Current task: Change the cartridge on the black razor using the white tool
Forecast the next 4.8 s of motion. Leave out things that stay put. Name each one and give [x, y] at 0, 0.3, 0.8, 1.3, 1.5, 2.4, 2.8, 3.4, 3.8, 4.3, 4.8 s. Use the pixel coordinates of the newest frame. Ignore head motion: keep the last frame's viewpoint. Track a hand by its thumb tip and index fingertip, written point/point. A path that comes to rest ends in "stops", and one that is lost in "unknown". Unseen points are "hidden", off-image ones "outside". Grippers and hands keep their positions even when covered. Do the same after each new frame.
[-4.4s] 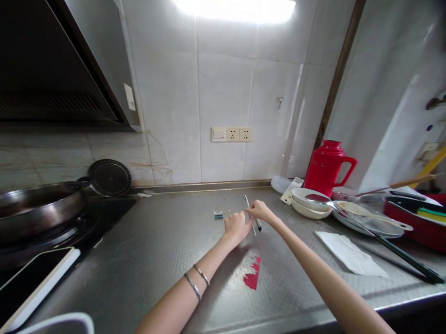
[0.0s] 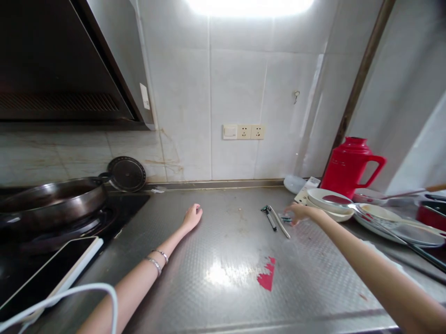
black and silver razor: [270, 218] [270, 218] [270, 218] [270, 218] [270, 218] [270, 218] [270, 218] [270, 218] [270, 217] [263, 209] [229, 205]
left hand: [200, 209]/[200, 207] [199, 210]/[200, 207] [197, 214]/[201, 210] [194, 212]/[199, 210] [190, 214]/[193, 210] [191, 216]/[190, 213] [191, 216]/[190, 213] [191, 216]/[190, 213] [191, 216]/[189, 212] [192, 215]/[192, 213] [227, 204]/[227, 214]
right hand: [296, 225]/[285, 214] [275, 209]/[271, 202] [245, 213]/[245, 214] [247, 216]/[245, 215] [247, 216]/[245, 215] [247, 217]/[245, 215] [255, 211]/[252, 205] [272, 219]/[270, 218] [273, 220]/[272, 219] [266, 215]/[267, 216] [232, 212]/[233, 211]

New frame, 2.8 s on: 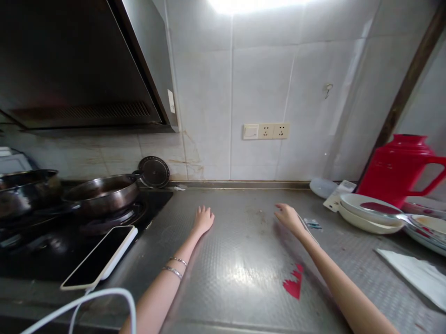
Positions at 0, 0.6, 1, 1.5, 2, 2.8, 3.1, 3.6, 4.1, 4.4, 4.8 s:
black and silver razor: [295, 223] [295, 223] [294, 221] [287, 212] [251, 206] [241, 217] [229, 218] stops
white toothbrush-like tool: [305, 225] [305, 225] [305, 225] [305, 225] [305, 225] [305, 225] [305, 225] [305, 225] [307, 228] [306, 226] [290, 223]
left hand: [212, 214]/[210, 211] [212, 214]/[210, 210] [212, 214]/[210, 210] [213, 213]/[213, 211] [249, 205]/[248, 214] [242, 211]/[240, 219] [231, 214]/[229, 218] [231, 218]/[229, 220] stops
right hand: [278, 213]/[274, 208] [297, 224]/[295, 223] [299, 225]/[297, 223] [290, 219]/[291, 220] [255, 213]/[256, 212] [249, 217]/[253, 220] [277, 219]/[278, 222] [304, 226]/[306, 230] [309, 235]/[311, 238] [306, 234]/[310, 240] [289, 229]/[293, 236]

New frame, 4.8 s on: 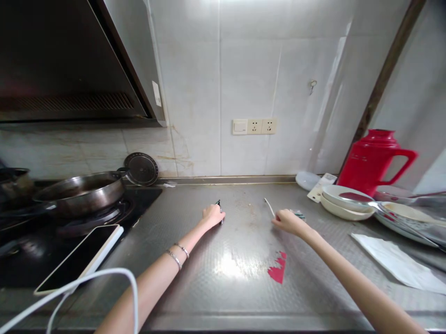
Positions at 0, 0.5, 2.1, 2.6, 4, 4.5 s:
white toothbrush-like tool: [272, 212] [230, 213] [230, 217] stops
clear pack of razor cartridges: [299, 214] [299, 214] [297, 212] [293, 207] [235, 207] [238, 210]
left hand: [222, 214]/[219, 214] [221, 209]/[216, 213] [208, 201]/[205, 209] [213, 205]/[209, 208] [236, 215]/[233, 206] [239, 218]/[234, 209]
right hand: [275, 220]/[279, 226] [233, 221]/[234, 223] [306, 218]/[295, 208] [301, 213]/[294, 202] [255, 211]/[248, 196] [261, 215]/[253, 201]

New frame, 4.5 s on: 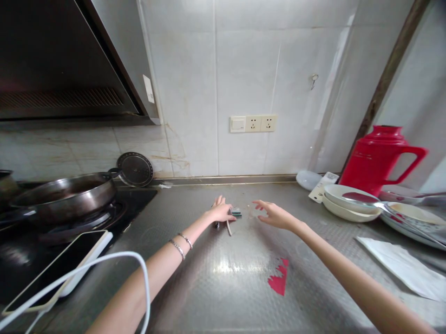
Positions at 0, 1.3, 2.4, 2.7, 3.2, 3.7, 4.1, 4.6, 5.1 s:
black and silver razor: [217, 224] [217, 224] [217, 224] [217, 224] [217, 224] [217, 224] [217, 224] [216, 212] [208, 197]
left hand: [237, 221]/[232, 211] [232, 220]/[229, 208] [195, 210]/[195, 207] [195, 210]/[195, 207] [194, 210]/[194, 207] [194, 210]/[196, 208] [220, 208]/[214, 213] [219, 210]/[216, 212] [214, 194]/[213, 199]
right hand: [260, 218]/[252, 203] [261, 217]/[252, 206] [267, 211]/[263, 205] stops

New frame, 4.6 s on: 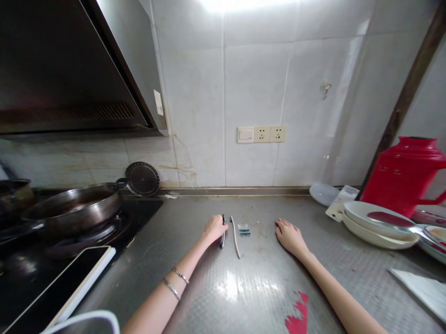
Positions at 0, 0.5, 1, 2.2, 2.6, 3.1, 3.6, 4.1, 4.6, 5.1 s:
black and silver razor: [224, 232] [216, 215] [211, 219] hidden [211, 216] [213, 213] [217, 215] [219, 213] [219, 209] [222, 208]
white toothbrush-like tool: [235, 238] [235, 238] [235, 238] [235, 238] [235, 238] [235, 238] [235, 238] [234, 230] [237, 217] [253, 189]
left hand: [226, 227]/[224, 229] [221, 208]/[221, 214] [215, 208]/[216, 217] unknown
right hand: [279, 229]/[275, 223] [278, 229]/[275, 224] [278, 229]/[275, 224] [278, 228]/[275, 224] [279, 229]/[275, 223] [279, 228]/[275, 223] [264, 224]/[264, 226] [234, 235]/[235, 237] [242, 222]/[241, 227] [262, 193]/[254, 191]

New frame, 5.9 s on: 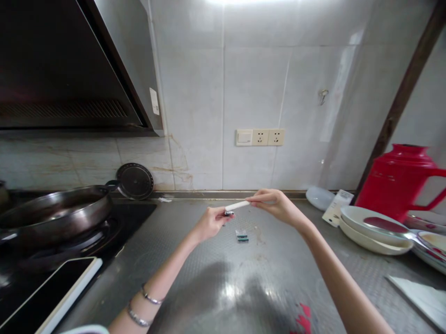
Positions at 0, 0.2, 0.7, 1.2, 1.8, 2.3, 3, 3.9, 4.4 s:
white toothbrush-like tool: [241, 204] [243, 202] [244, 203] [237, 210] [243, 206] [239, 210] [244, 206] [244, 212] [251, 206]
right hand: [252, 204]/[244, 200] [254, 202]/[247, 200] [254, 203]/[247, 200] [252, 207]/[244, 204] [254, 207]/[247, 203] [253, 208]/[245, 204] [255, 207]/[248, 203] [257, 211]/[250, 208] [260, 207]/[253, 204]

